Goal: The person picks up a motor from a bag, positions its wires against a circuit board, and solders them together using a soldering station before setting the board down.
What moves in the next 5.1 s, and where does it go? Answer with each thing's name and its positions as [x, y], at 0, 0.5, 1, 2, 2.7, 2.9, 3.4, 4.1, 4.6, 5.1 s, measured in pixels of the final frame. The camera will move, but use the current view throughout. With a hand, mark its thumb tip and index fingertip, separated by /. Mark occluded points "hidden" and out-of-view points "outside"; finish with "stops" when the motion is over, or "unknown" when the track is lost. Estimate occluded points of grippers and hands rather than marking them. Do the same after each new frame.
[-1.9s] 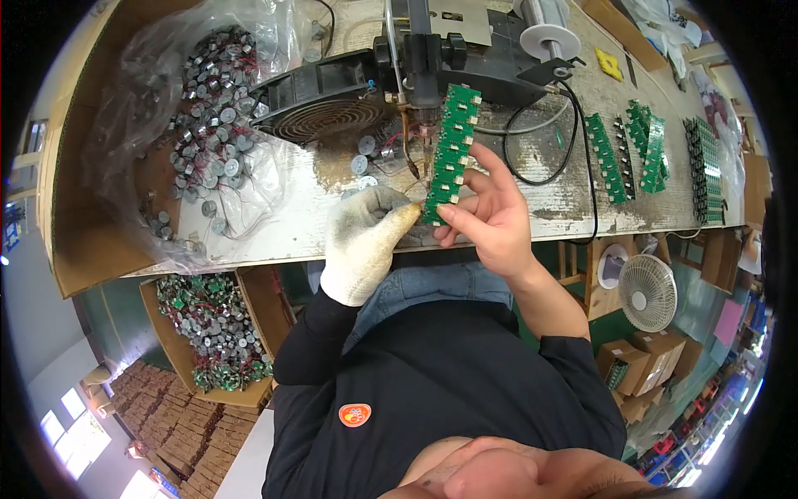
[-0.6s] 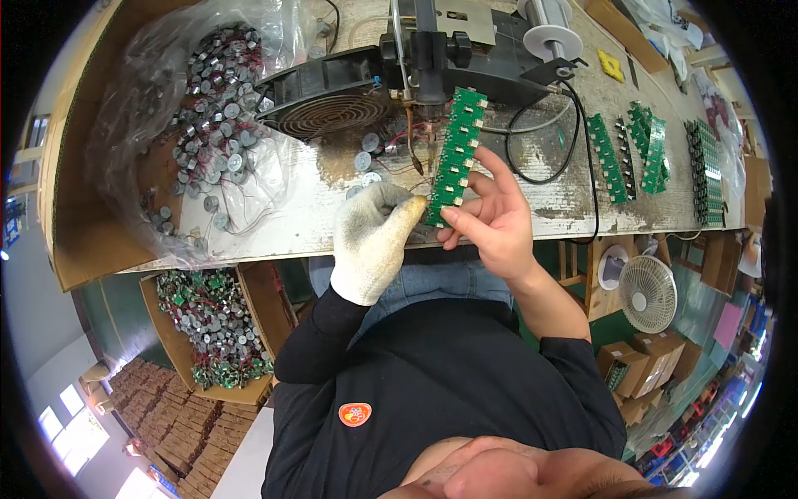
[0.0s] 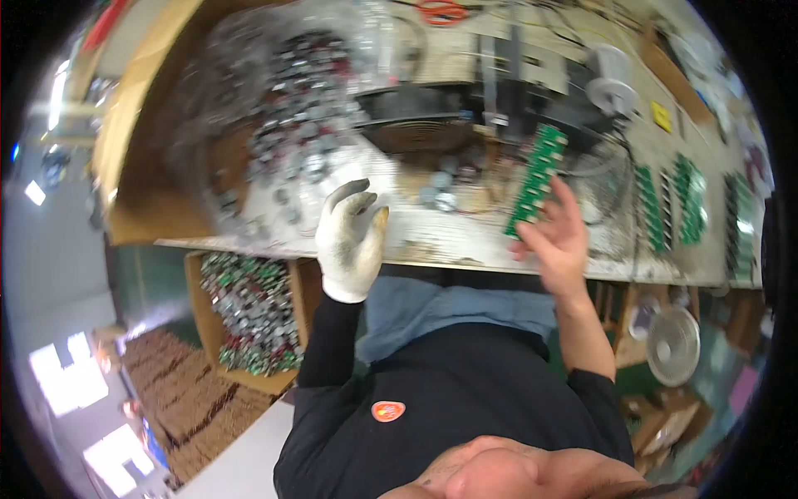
small silver motor with wires: hidden [289, 208] [334, 220] [355, 236] [421, 239] [441, 240] [487, 243] stops
left hand: [378, 212]/[367, 196] [308, 210]/[287, 204] [322, 217]/[311, 218] [348, 202]/[353, 192] [473, 234]/[468, 233] [484, 234]/[481, 234] [481, 222]/[480, 225] stops

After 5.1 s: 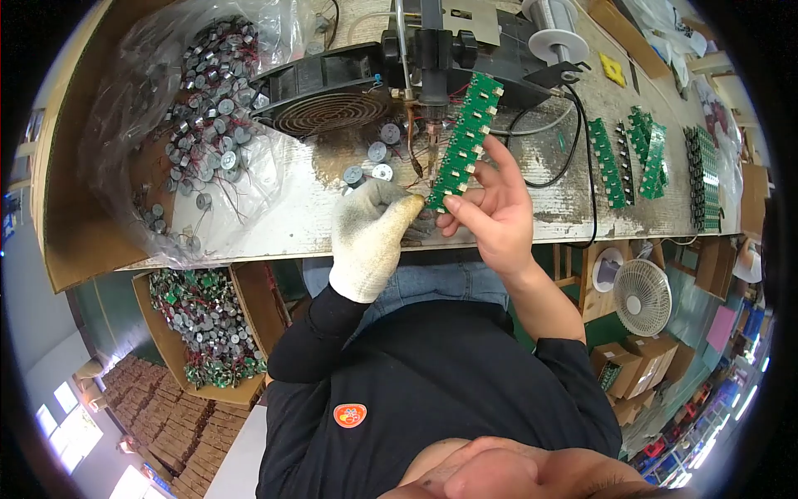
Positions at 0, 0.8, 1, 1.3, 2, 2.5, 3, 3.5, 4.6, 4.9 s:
green circuit board strip: [465, 142] [548, 242] [554, 236] [538, 173] [530, 140] [537, 138] [546, 138] [551, 144] [552, 169] [459, 243]
left hand: [410, 199]/[410, 204] [526, 243]/[536, 203] [561, 244]/[563, 230] [577, 199]/[568, 162] [558, 167]/[560, 154] [554, 162]/[560, 148] [562, 160]/[561, 138] [564, 161]/[556, 134] [569, 197]/[573, 177] [487, 281]/[488, 258]
right hand: [453, 202]/[476, 135] [538, 308]/[571, 230] [622, 226]/[623, 204] [595, 164]/[588, 169] [579, 137]/[561, 142] [579, 136]/[562, 132] [569, 134]/[564, 131] [574, 146]/[575, 125] [572, 217]/[601, 174] [629, 188]/[648, 183]

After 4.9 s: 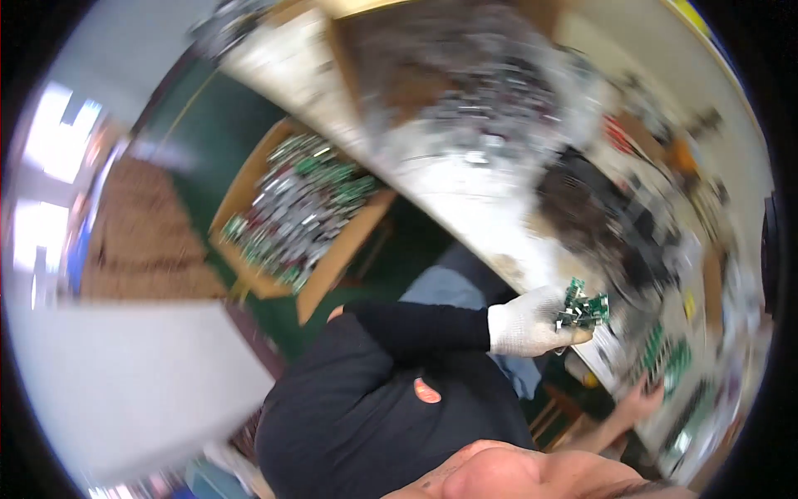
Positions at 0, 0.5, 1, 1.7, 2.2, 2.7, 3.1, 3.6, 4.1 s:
green circuit board strip: [582, 308] [238, 213] hidden hidden hidden hidden hidden hidden hidden
green circuit board strip: [647, 353] [647, 353] [654, 343] [653, 370] [641, 339] [617, 333] [569, 317] [556, 314] [560, 309]
small silver motor with wires: hidden hidden hidden [419, 153] [411, 155] [474, 199] [522, 238] [528, 241] [531, 240]
left hand: [583, 338]/[589, 326] [252, 206]/[256, 207] [298, 219]/[286, 212] [410, 168]/[401, 164] [415, 145]/[412, 135] [519, 244]/[518, 237] [545, 282]/[543, 277] [553, 283]/[549, 285] [557, 275]/[554, 280]
right hand: [647, 372]/[660, 377] [647, 344]/[658, 353] [658, 352]/[663, 351] [654, 392]/[670, 388] [637, 350]/[655, 341] [617, 344]/[628, 333] [563, 318]/[572, 307] [552, 312]/[558, 303] [556, 308]/[562, 299]

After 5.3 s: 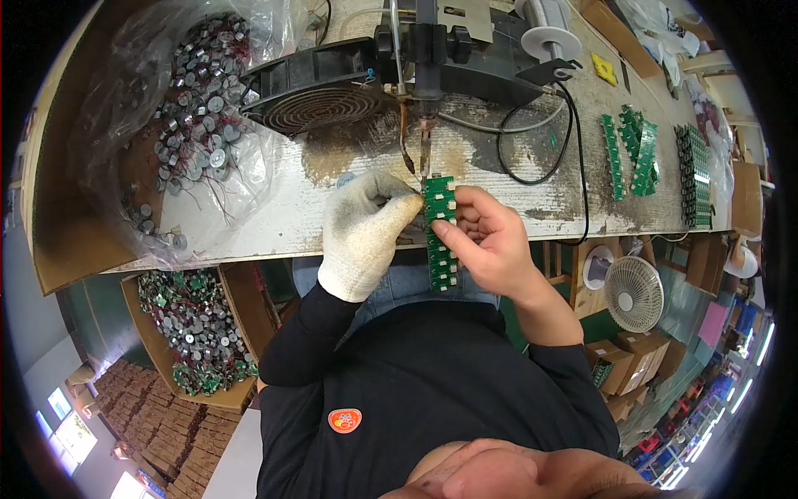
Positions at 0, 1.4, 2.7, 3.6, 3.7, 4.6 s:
green circuit board strip: [440, 233] [458, 207] [435, 218] stops
small silver motor with wires: hidden [224, 170] [340, 197] [337, 196] [337, 197] hidden
left hand: [413, 199]/[414, 200] [227, 198]/[235, 187] [405, 202]/[405, 196] [403, 199]/[402, 201] [404, 198]/[403, 200] [413, 199]/[415, 203]
right hand: [441, 227]/[442, 208] [453, 214]/[456, 168] [434, 240]/[439, 185] [430, 241]/[437, 187] [431, 242]/[437, 187] [436, 244]/[441, 187]

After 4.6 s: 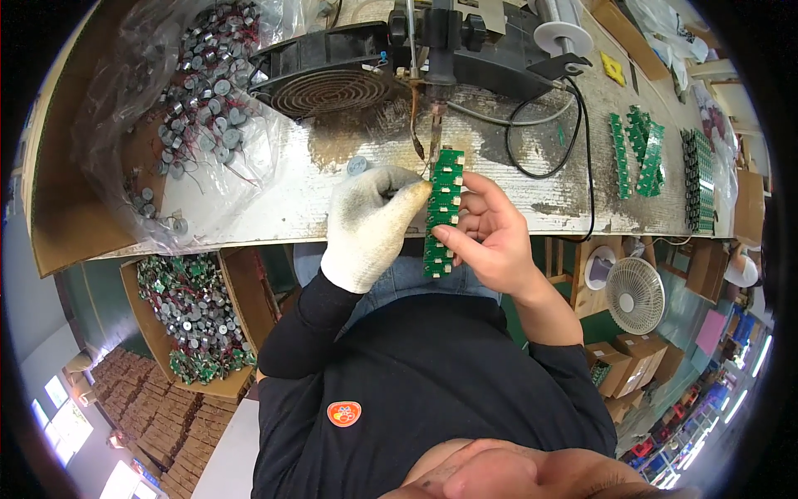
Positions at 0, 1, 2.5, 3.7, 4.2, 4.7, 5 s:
green circuit board strip: [444, 212] [442, 211] [453, 195] [446, 191] [445, 187] [444, 193] [443, 194]
small silver motor with wires: hidden hidden [245, 196] [342, 174] stops
left hand: [421, 188]/[423, 193] [420, 185]/[424, 191] [261, 192]/[256, 181] [413, 192]/[412, 193] stops
right hand: [443, 235]/[449, 177] [441, 232]/[448, 178] [449, 218]/[462, 161] [445, 225]/[459, 156] [445, 223]/[459, 152] [443, 227]/[458, 156] [444, 229]/[458, 158]

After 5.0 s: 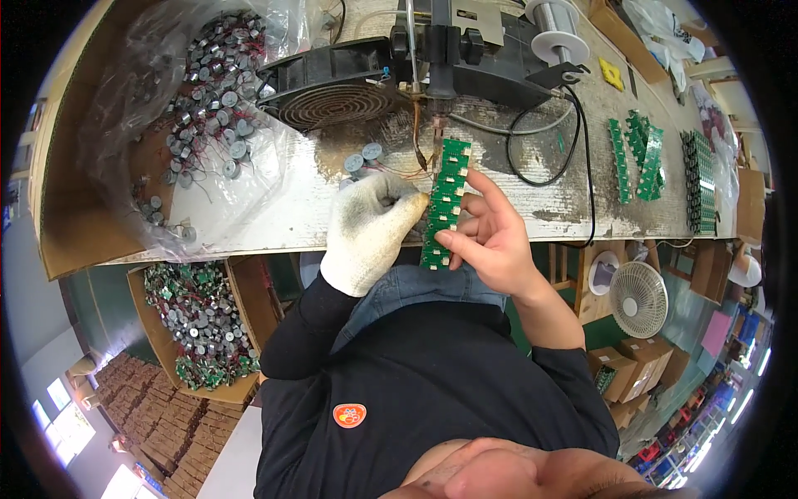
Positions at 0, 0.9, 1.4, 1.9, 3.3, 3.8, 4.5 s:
green circuit board strip: [445, 203] [446, 203] [445, 203] [445, 203] hidden [451, 185] [449, 190]
small silver motor with wires: [345, 185] [346, 183] [345, 183] hidden [342, 158] stops
small silver motor with wires: [231, 170] [231, 170] [231, 170] [231, 170] [221, 171] [231, 203] hidden
left hand: [418, 200]/[418, 204] [421, 199]/[418, 205] [417, 198]/[417, 199] [417, 191]/[416, 197] [240, 178]/[220, 168] [257, 194]/[247, 198] [297, 197]/[299, 181]

